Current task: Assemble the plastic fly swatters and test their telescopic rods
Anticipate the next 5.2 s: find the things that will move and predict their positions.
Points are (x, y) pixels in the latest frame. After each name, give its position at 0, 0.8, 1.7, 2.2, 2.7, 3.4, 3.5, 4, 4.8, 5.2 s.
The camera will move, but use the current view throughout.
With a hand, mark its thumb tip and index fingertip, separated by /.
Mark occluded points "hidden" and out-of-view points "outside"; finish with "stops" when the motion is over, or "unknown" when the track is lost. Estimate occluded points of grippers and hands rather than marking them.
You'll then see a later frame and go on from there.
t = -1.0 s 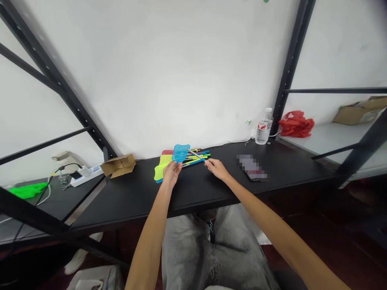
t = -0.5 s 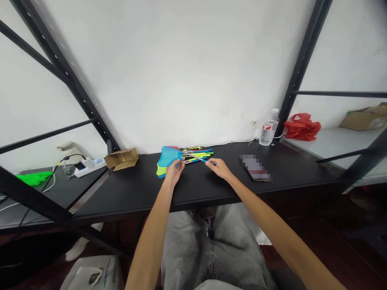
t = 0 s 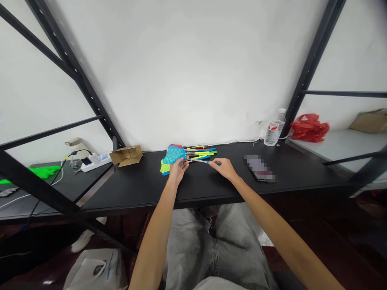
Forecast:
blue fly swatter: (183, 156) (184, 156) (185, 155) (186, 156) (182, 158) (174, 156) (173, 156) (167, 161) (170, 163) (168, 159)
bunch of blue and yellow fly swatters: (184, 160) (184, 160) (184, 160) (184, 160) (184, 160) (179, 157) (178, 157) (174, 165) (174, 170) (172, 169)
red fly swatter: (178, 147) (178, 147) (178, 147) (178, 147) (178, 147) (177, 143) (177, 143) (183, 153) (182, 161) (180, 157)
left hand: (183, 158)/(183, 158) (184, 158)/(185, 157) (188, 158)/(190, 156) (189, 157)/(191, 156) (188, 158)/(189, 161) (197, 162)/(195, 150) (197, 162)/(195, 151) (192, 174)/(192, 163) (187, 175)/(184, 166) (182, 177)/(181, 164)
right hand: (210, 162)/(210, 166) (210, 162)/(211, 166) (211, 162)/(212, 169) (211, 161)/(212, 169) (206, 155)/(205, 156) (198, 156)/(202, 148) (197, 157)/(201, 149) (190, 173)/(195, 166) (198, 161)/(196, 156) (193, 151)/(192, 148)

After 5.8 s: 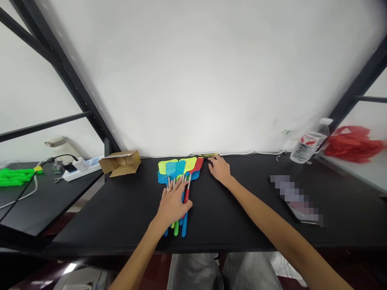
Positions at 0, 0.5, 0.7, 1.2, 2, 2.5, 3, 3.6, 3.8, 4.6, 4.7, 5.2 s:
blue fly swatter: (176, 173) (172, 176) (171, 176) (169, 180) stops
bunch of blue and yellow fly swatters: (178, 187) (173, 187) (171, 187) (165, 189) (167, 194) stops
red fly swatter: (192, 174) (189, 174) (190, 173) (190, 178) (240, 180) (240, 180) (244, 181) stops
left hand: (187, 201)/(189, 182) (184, 198)/(185, 180) (180, 198)/(181, 181) (177, 193)/(176, 190) (225, 190)/(218, 189) (223, 189)/(217, 191) (214, 192)/(208, 194) (215, 195)/(211, 192) (215, 194)/(213, 190) (210, 191)/(210, 193) (212, 191)/(210, 193) (216, 195)/(213, 191)
right hand: (210, 163)/(208, 159) (219, 190)/(214, 186) (220, 192)/(215, 188) (221, 191)/(216, 188) (234, 174)/(230, 177) (234, 175)/(229, 176) (243, 171)/(239, 172) (234, 178)/(229, 177) (234, 176)/(229, 178) (247, 170)/(240, 174) (248, 169)/(241, 174) (231, 180)/(225, 184)

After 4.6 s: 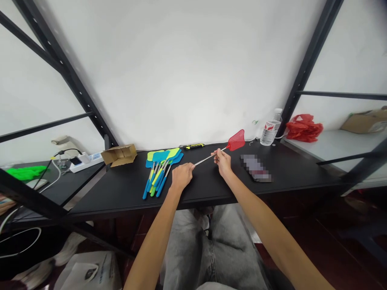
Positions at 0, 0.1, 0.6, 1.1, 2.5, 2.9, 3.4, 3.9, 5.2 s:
left hand: (192, 167)/(193, 170) (194, 166)/(194, 170) (197, 169)/(195, 167) (197, 167)/(194, 169) (192, 165)/(192, 166) (192, 164)/(192, 164) (176, 161)/(179, 159) (177, 161)/(178, 160) (179, 161)/(181, 162)
right hand: (218, 148)/(214, 153) (218, 148)/(215, 153) (205, 156)/(203, 160) (211, 151)/(209, 157) (230, 144)/(225, 148) (225, 145)/(219, 148) (238, 143)/(233, 147) (239, 142)/(232, 145) (220, 146)/(216, 147)

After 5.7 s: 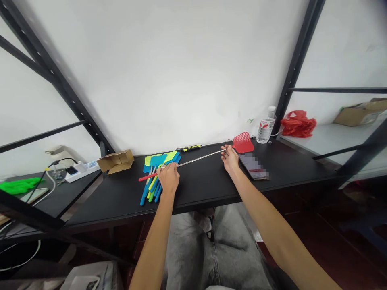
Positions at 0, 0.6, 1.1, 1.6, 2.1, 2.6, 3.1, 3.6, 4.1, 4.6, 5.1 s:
red fly swatter: (206, 156) (202, 158) (216, 156) (212, 155) (206, 154) (201, 151) (215, 158) (210, 159) (214, 160) stops
neon yellow fly swatter: (167, 160) (167, 160) (167, 160) (167, 160) (167, 160) (167, 160) (167, 160) (167, 160) (165, 161) (168, 161) (200, 156)
left hand: (175, 165)/(178, 167) (184, 164)/(185, 166) (191, 171)/(189, 169) (193, 169)/(193, 170) (197, 164)/(198, 168) (198, 162)/(201, 157) (206, 173)/(207, 169) (204, 173)/(204, 168) (166, 171)/(164, 169) (162, 169)/(163, 163) (196, 165)/(198, 160)
right hand: (229, 144)/(226, 146) (216, 146)/(209, 150) (237, 145)/(230, 146) (221, 146)/(217, 149) (205, 151)/(201, 155) (197, 157)/(195, 156) (218, 159)/(219, 161) (212, 158)/(213, 155) (199, 167)/(196, 166) (199, 167)/(196, 166) (198, 158)/(197, 163)

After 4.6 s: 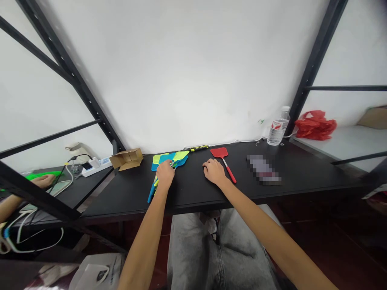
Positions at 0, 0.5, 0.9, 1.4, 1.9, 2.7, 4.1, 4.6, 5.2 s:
neon yellow fly swatter: (175, 160) (207, 157) (211, 157) (231, 153) (211, 157) (211, 158) (210, 157) (213, 156) (219, 154)
left hand: (169, 168)/(171, 162) (203, 166)/(205, 160) (201, 167)/(202, 165) (191, 167)/(193, 168) (194, 168)/(196, 170) (194, 168)/(196, 171) (199, 168)/(200, 171) (201, 167)/(202, 172) (198, 170)/(198, 172)
right hand: (206, 167)/(203, 166) (205, 159)/(204, 163) (212, 154)/(208, 157) (228, 150)/(223, 153) (210, 157)/(207, 156) (210, 158)/(203, 161) (206, 159)/(205, 159) (211, 155)/(209, 157) (223, 149)/(222, 151)

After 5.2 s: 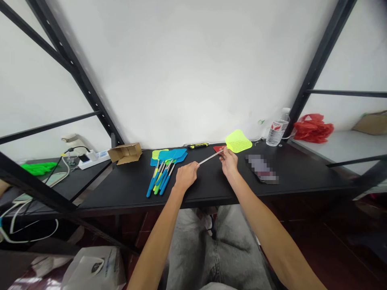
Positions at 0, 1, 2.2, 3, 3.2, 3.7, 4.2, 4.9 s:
neon yellow fly swatter: (220, 151) (203, 147) (216, 144) (217, 147) stops
left hand: (198, 166)/(198, 169) (168, 168)/(169, 169) (191, 162)/(192, 159) (189, 164)/(191, 161) (188, 164)/(191, 162) (188, 165)/(191, 162) (190, 166)/(192, 164) (191, 165)/(194, 165)
right hand: (224, 147)/(222, 149) (216, 146)/(214, 148) (236, 139)/(233, 138) (238, 141)/(234, 138) (237, 140)/(234, 139) (236, 139)/(234, 138) (231, 139)/(227, 141) (228, 140)/(226, 142)

